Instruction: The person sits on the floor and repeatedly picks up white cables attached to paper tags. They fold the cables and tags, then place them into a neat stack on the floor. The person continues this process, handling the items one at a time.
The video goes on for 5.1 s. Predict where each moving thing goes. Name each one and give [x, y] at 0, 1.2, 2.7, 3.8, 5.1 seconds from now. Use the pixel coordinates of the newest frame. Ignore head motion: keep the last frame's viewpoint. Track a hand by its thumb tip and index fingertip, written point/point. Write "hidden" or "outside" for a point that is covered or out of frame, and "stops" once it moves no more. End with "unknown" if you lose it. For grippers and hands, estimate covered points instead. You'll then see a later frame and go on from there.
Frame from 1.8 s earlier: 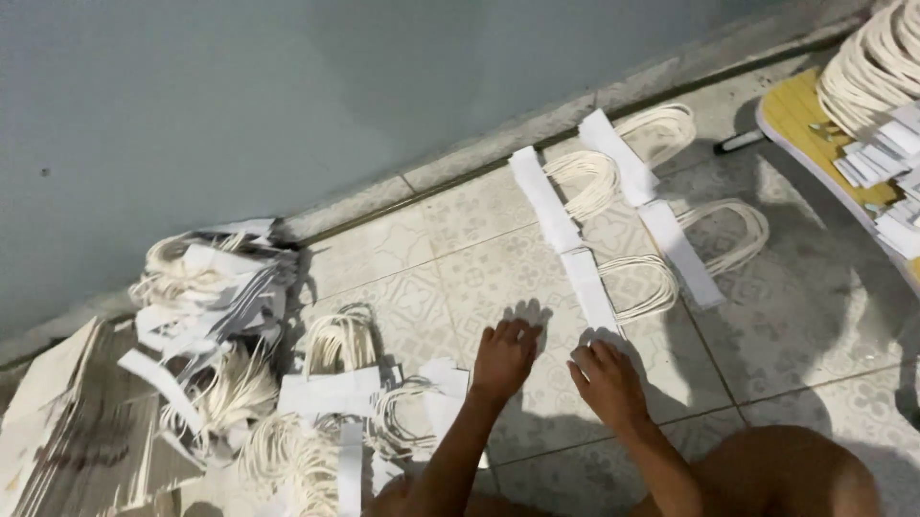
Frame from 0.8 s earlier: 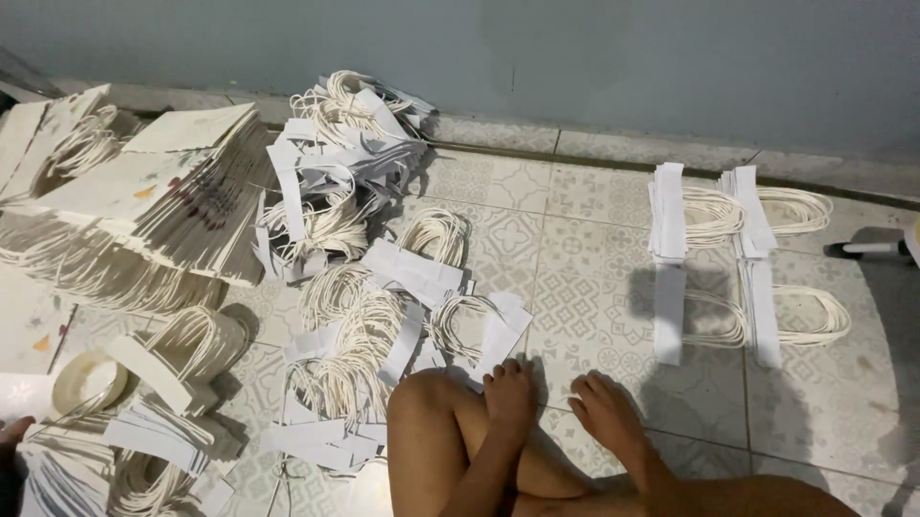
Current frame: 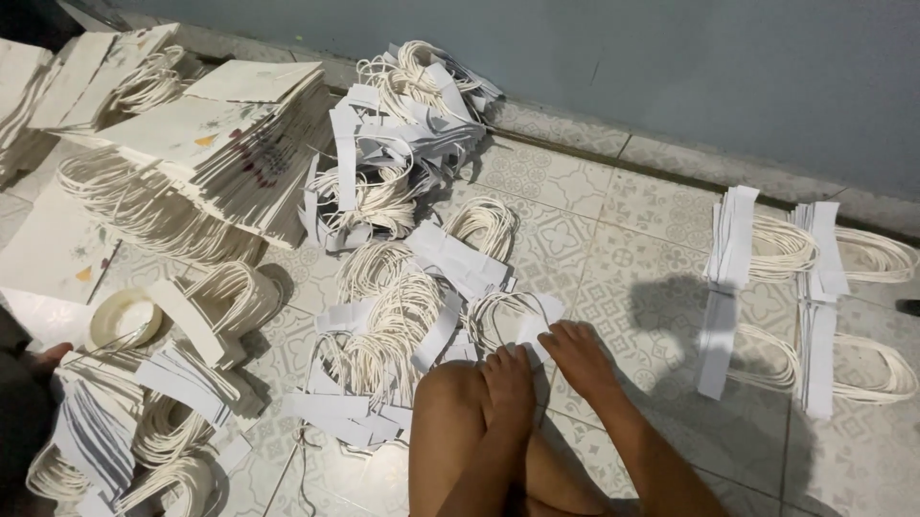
white cord loop with paper tag: [523, 325] [617, 398] stops
left hand: [517, 386]/[519, 365] [592, 404]/[599, 397] [569, 436]/[569, 423] [566, 438]/[577, 404] [563, 438]/[565, 417]
right hand: [558, 352]/[540, 338] [631, 431]/[634, 407] [629, 428]/[633, 406] [576, 445]/[584, 404] [609, 451]/[653, 418]

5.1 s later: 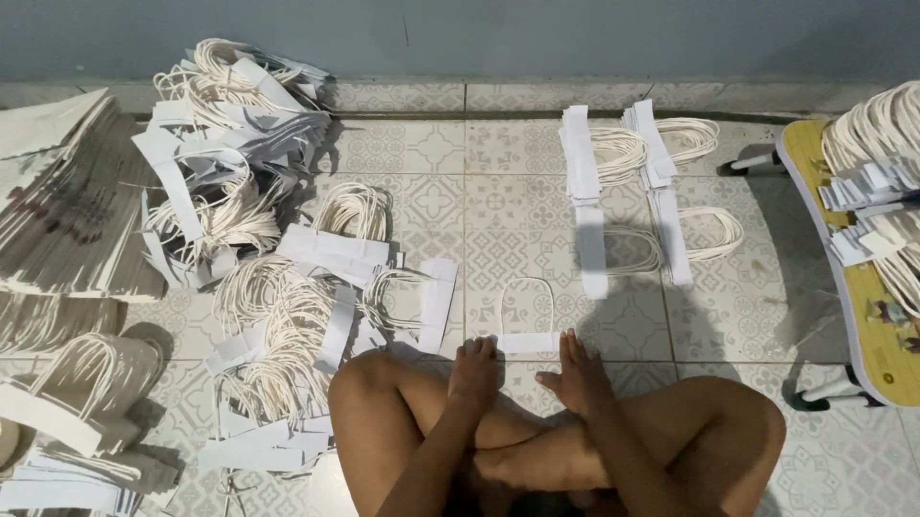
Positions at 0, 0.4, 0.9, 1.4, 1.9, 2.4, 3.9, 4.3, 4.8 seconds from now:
left hand: [489, 384]/[487, 365] [491, 377]/[491, 353] [496, 379]/[496, 354] [492, 380]/[497, 351] [492, 378]/[494, 354] [495, 385]/[492, 364] [497, 382]/[497, 343] [499, 382]/[499, 343] [498, 375]/[495, 352]
right hand: [535, 379]/[564, 336] [538, 373]/[563, 335] [500, 377]/[507, 336] [503, 373]/[495, 334] [511, 376]/[517, 337] [537, 375]/[564, 334] [503, 374]/[495, 332] [504, 381]/[492, 340] [515, 390]/[510, 342]

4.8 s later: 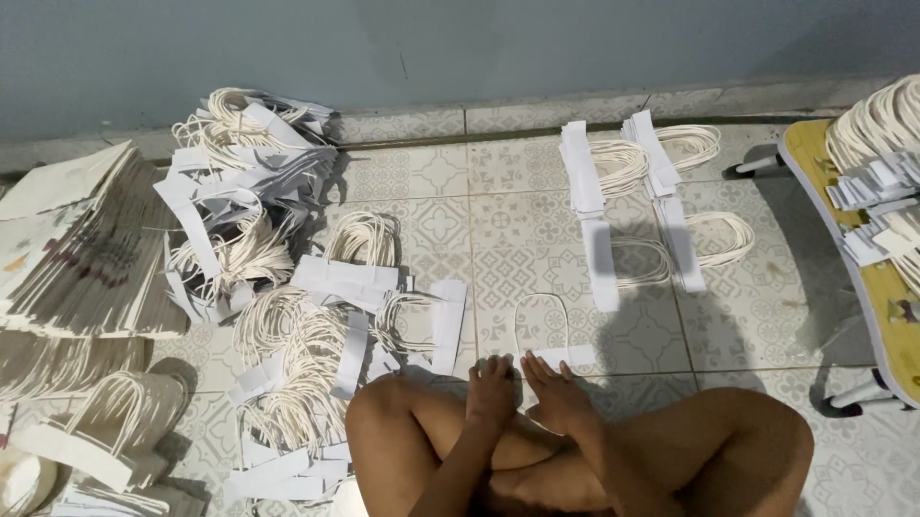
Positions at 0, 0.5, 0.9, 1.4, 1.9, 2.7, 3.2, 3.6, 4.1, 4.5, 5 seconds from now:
left hand: [513, 395]/[510, 371] [511, 404]/[508, 371] [512, 400]/[511, 372] [511, 403]/[512, 368] [513, 399]/[523, 360] stops
right hand: [531, 409]/[523, 360] [564, 394]/[580, 348] [563, 398]/[580, 349] [560, 396]/[579, 349] [560, 396]/[579, 349] [533, 371]/[534, 341] [502, 369]/[513, 337] [507, 357]/[520, 313] [501, 345]/[515, 302] [498, 339]/[514, 300] [548, 386]/[563, 342]

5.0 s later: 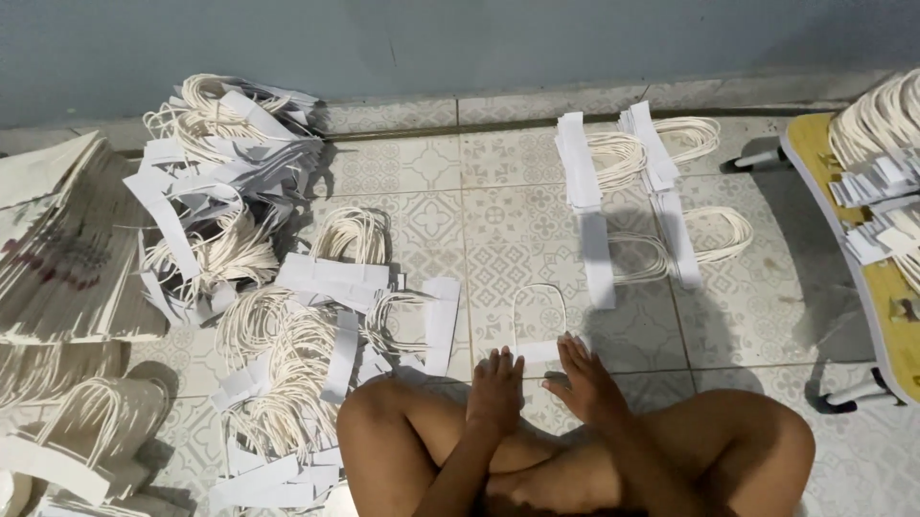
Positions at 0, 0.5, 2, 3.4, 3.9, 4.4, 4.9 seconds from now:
left hand: [516, 395]/[520, 357] [516, 392]/[519, 356] [521, 392]/[520, 352] [534, 401]/[530, 359] stops
right hand: [544, 386]/[558, 341] [541, 382]/[560, 340] [524, 317]/[551, 275] [542, 371]/[560, 329] [528, 357]/[549, 304] [529, 343]/[545, 288] [561, 348]/[566, 306]

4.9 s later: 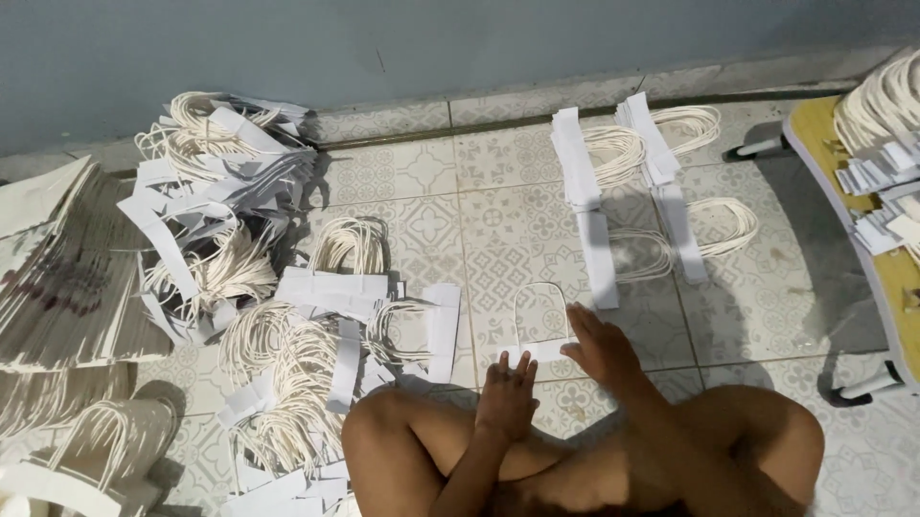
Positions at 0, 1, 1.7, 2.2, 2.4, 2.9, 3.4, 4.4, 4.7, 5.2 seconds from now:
white cord loop with paper tag: [542, 336] [543, 345] [549, 349] [558, 325] [579, 286] [614, 255] stops
left hand: [537, 402]/[534, 362] [504, 372]/[506, 345] [491, 370]/[505, 350] [495, 311]/[514, 304] [527, 251]/[539, 248] [604, 214]/[611, 212] [603, 224]/[609, 218] [522, 353]/[530, 346] [492, 363]/[491, 347] [457, 366]/[439, 351]
right hand: [565, 351]/[569, 309] [592, 358]/[585, 352] [585, 365]/[583, 357] [589, 344]/[591, 348] [600, 319]/[602, 312] [613, 291]/[619, 292] [606, 290]/[612, 293] [591, 328]/[592, 334] [563, 339]/[566, 341] [470, 329]/[456, 322]

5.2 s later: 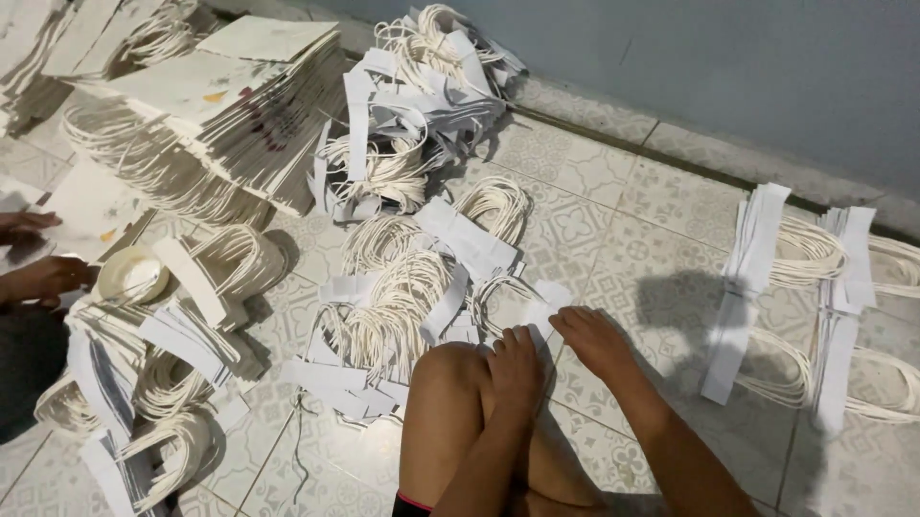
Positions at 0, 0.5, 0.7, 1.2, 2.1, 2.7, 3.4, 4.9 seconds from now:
white cord loop with paper tag: [529, 312] [527, 313] [527, 314] [530, 315] [608, 400] [601, 400] [597, 397] [606, 395]
left hand: [531, 362]/[521, 339] [525, 368]/[522, 346] [527, 368]/[521, 347] [525, 365]/[520, 346] [574, 410]/[589, 393] [579, 413]/[591, 399] [553, 411]/[566, 400] [558, 427]/[562, 410]
right hand: [564, 336]/[554, 323] [554, 324]/[545, 316] [553, 326]/[546, 318] [557, 332]/[552, 321] [619, 434]/[630, 411] [607, 430]/[621, 413] [609, 431]/[624, 417] [581, 445]/[626, 417]

